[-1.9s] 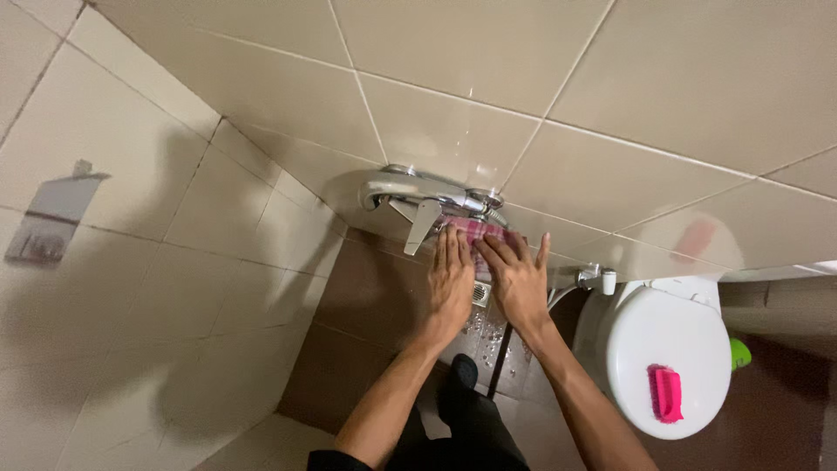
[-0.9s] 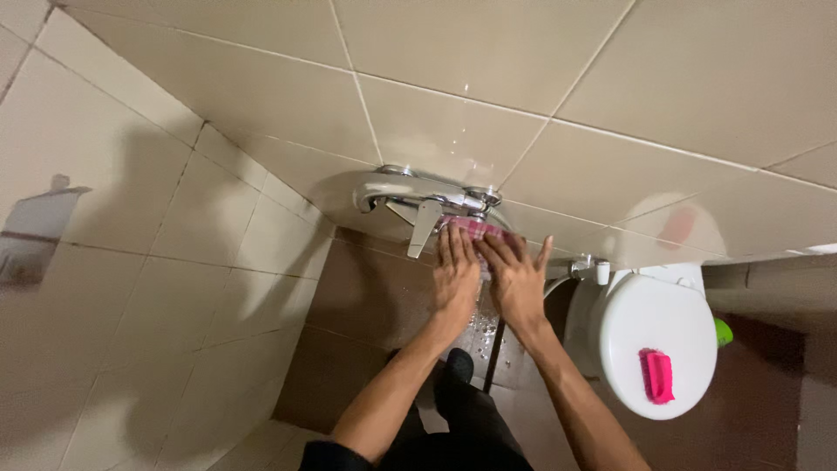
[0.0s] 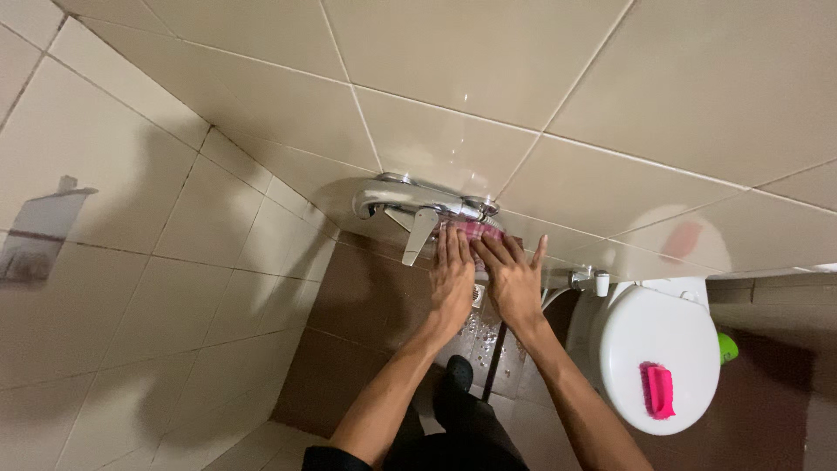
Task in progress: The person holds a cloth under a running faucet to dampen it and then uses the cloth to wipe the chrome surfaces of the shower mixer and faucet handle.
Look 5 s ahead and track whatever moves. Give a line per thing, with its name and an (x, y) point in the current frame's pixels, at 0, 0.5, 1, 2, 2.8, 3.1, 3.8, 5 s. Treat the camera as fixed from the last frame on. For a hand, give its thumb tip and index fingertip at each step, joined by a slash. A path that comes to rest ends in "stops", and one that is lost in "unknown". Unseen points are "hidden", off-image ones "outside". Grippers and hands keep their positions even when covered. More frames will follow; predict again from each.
pink plaid cloth: (473, 238) (472, 239) (469, 249) (458, 266) (462, 257) (470, 249) (463, 257) (465, 260)
left hand: (457, 274)/(458, 230) (465, 283)/(458, 233) (448, 290)/(455, 248) (445, 295)/(442, 259) (445, 285)/(449, 251) (442, 271)/(456, 239) (445, 293)/(445, 251) (444, 296)/(451, 258)
right hand: (491, 265)/(477, 241) (493, 268)/(477, 238) (490, 285)/(474, 256) (472, 288)/(455, 265) (482, 281)/(463, 253) (492, 276)/(473, 247) (484, 286)/(465, 259) (483, 288)/(467, 260)

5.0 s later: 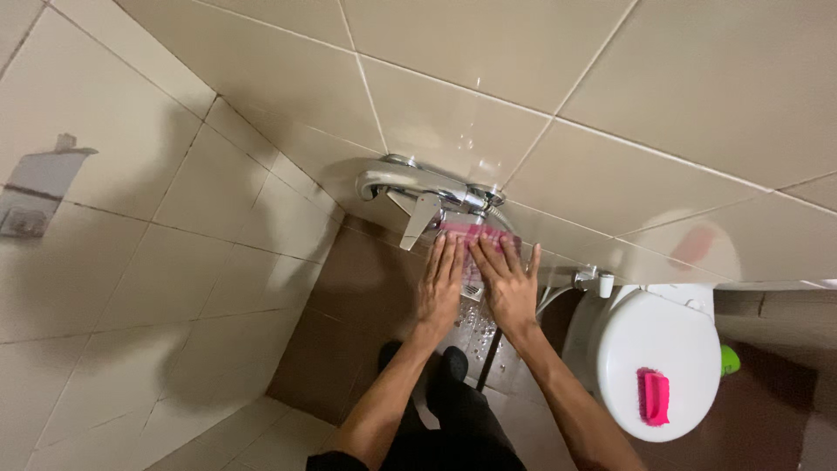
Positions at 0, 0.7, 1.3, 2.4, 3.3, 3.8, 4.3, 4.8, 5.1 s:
pink plaid cloth: (471, 243) (464, 254) (466, 249) (441, 283) (384, 289) (402, 270) (418, 284) (403, 269) (393, 254)
left hand: (446, 278)/(457, 240) (445, 278)/(450, 246) (451, 275)/(454, 247) (414, 310)/(430, 278) (348, 285)/(322, 229) (373, 275)/(368, 237) (392, 281)/(389, 239) (393, 284)/(393, 237) (384, 286)/(393, 243)
right hand: (487, 274)/(474, 243) (479, 275)/(466, 246) (482, 275)/(468, 248) (467, 314)/(450, 274) (406, 317)/(411, 283) (424, 302)/(422, 293) (486, 266)/(457, 259) (443, 287)/(461, 255) (389, 270)/(426, 240)

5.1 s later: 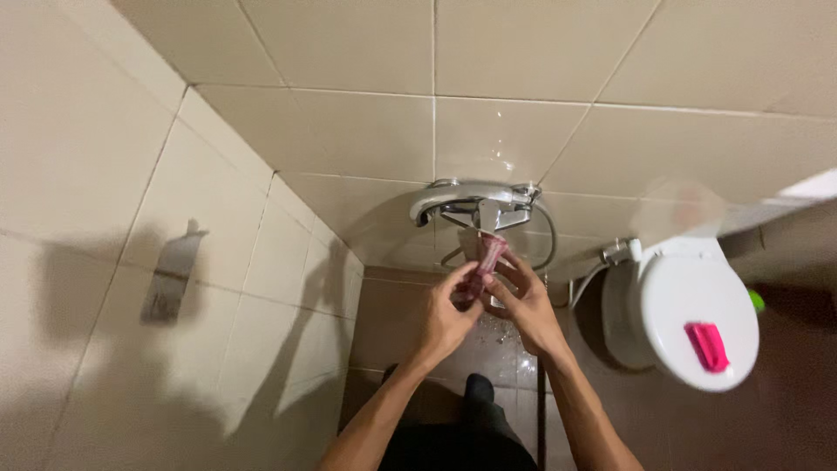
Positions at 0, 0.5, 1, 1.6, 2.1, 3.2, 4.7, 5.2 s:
pink plaid cloth: (480, 271) (459, 306) (435, 317) (422, 248) (437, 219) (462, 199) (452, 212) (468, 237)
left hand: (480, 302)/(476, 262) (433, 285)/(438, 263) (420, 306)/(413, 278) (415, 244)/(407, 220) (429, 236)/(425, 219) (433, 222)/(450, 192) (439, 247)/(438, 215) (460, 255)/(460, 227)
right hand: (490, 282)/(501, 251) (471, 314)/(488, 284) (458, 317)/(465, 291) (431, 252)/(456, 227) (406, 258)/(423, 206) (436, 228)/(459, 197) (445, 266)/(432, 219) (472, 255)/(489, 214)

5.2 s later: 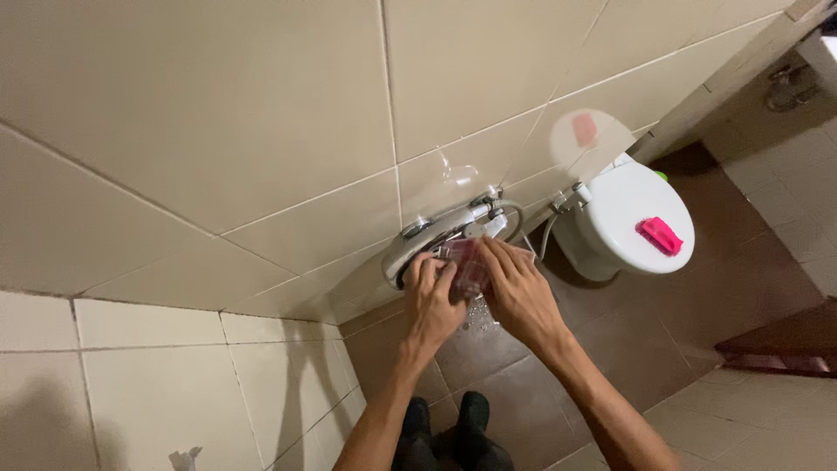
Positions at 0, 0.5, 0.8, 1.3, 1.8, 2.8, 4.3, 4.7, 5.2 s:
pink plaid cloth: (467, 267) (479, 267) (478, 258) (487, 277) (480, 249) (481, 272) (464, 260) (484, 268) (473, 239)
left hand: (463, 285)/(453, 260) (469, 286)/(463, 242) (471, 278)/(462, 236) (493, 296)/(466, 254) (479, 267)/(461, 234) (493, 295)/(465, 261) (478, 283)/(457, 249) (490, 290)/(471, 255) (480, 249)/(459, 225)
right hand: (482, 283)/(481, 239) (489, 273)/(472, 231) (493, 265)/(475, 231) (500, 298)/(489, 250) (492, 256)/(478, 226) (493, 288)/(483, 254) (470, 280)/(464, 247) (499, 282)/(487, 249) (481, 243)/(470, 223)

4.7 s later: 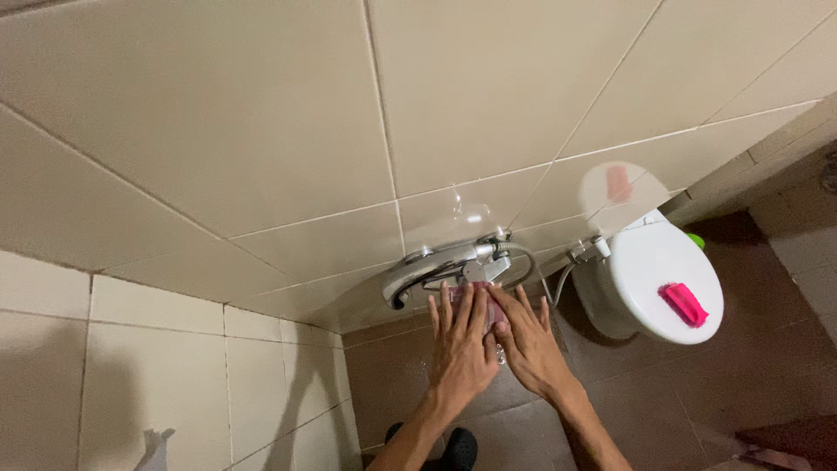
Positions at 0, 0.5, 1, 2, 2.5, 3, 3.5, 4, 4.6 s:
pink plaid cloth: (487, 306) (480, 275) (485, 300) (497, 355) (489, 359) (478, 363) (480, 370) (508, 354) (505, 295)
left hand: (491, 330)/(476, 291) (485, 286)/(468, 259) (484, 297)/(469, 266) (490, 363)/(481, 330) (492, 404)/(451, 329) (454, 366)/(428, 336) (442, 363)/(448, 357) (462, 347)/(478, 350) (468, 317)/(469, 312)
right hand: (498, 323)/(492, 288) (486, 281)/(479, 258) (466, 287)/(463, 266) (493, 385)/(498, 333) (512, 352)/(505, 345) (505, 370)/(500, 365) (540, 359)/(511, 361) (585, 327)/(534, 339) (551, 261)/(533, 280)

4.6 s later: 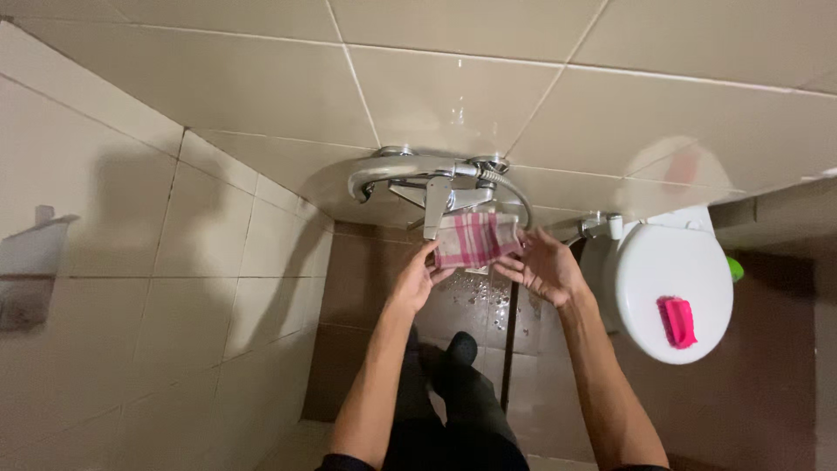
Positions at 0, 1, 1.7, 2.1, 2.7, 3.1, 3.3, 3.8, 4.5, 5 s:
pink plaid cloth: (477, 239) (473, 227) (471, 220) (459, 221) (476, 215) (480, 212) (476, 211) (474, 213) (478, 210) (469, 215)
left hand: (433, 245)/(439, 242) (459, 244)/(456, 240) (453, 221)/(448, 223) (449, 228)/(440, 228) (465, 220)/(447, 219) (458, 220)/(460, 218) (451, 223)/(452, 219) (462, 221)/(435, 212) (448, 226)/(450, 221) (428, 227)/(430, 219)
right hand: (536, 224)/(510, 235) (497, 219)/(492, 212) (484, 217)/(488, 213) (479, 217)/(479, 217) (507, 206)/(502, 202) (505, 204)/(500, 202) (502, 202)/(495, 202) (498, 206)/(491, 207) (502, 197)/(490, 203) (490, 204)/(480, 213)

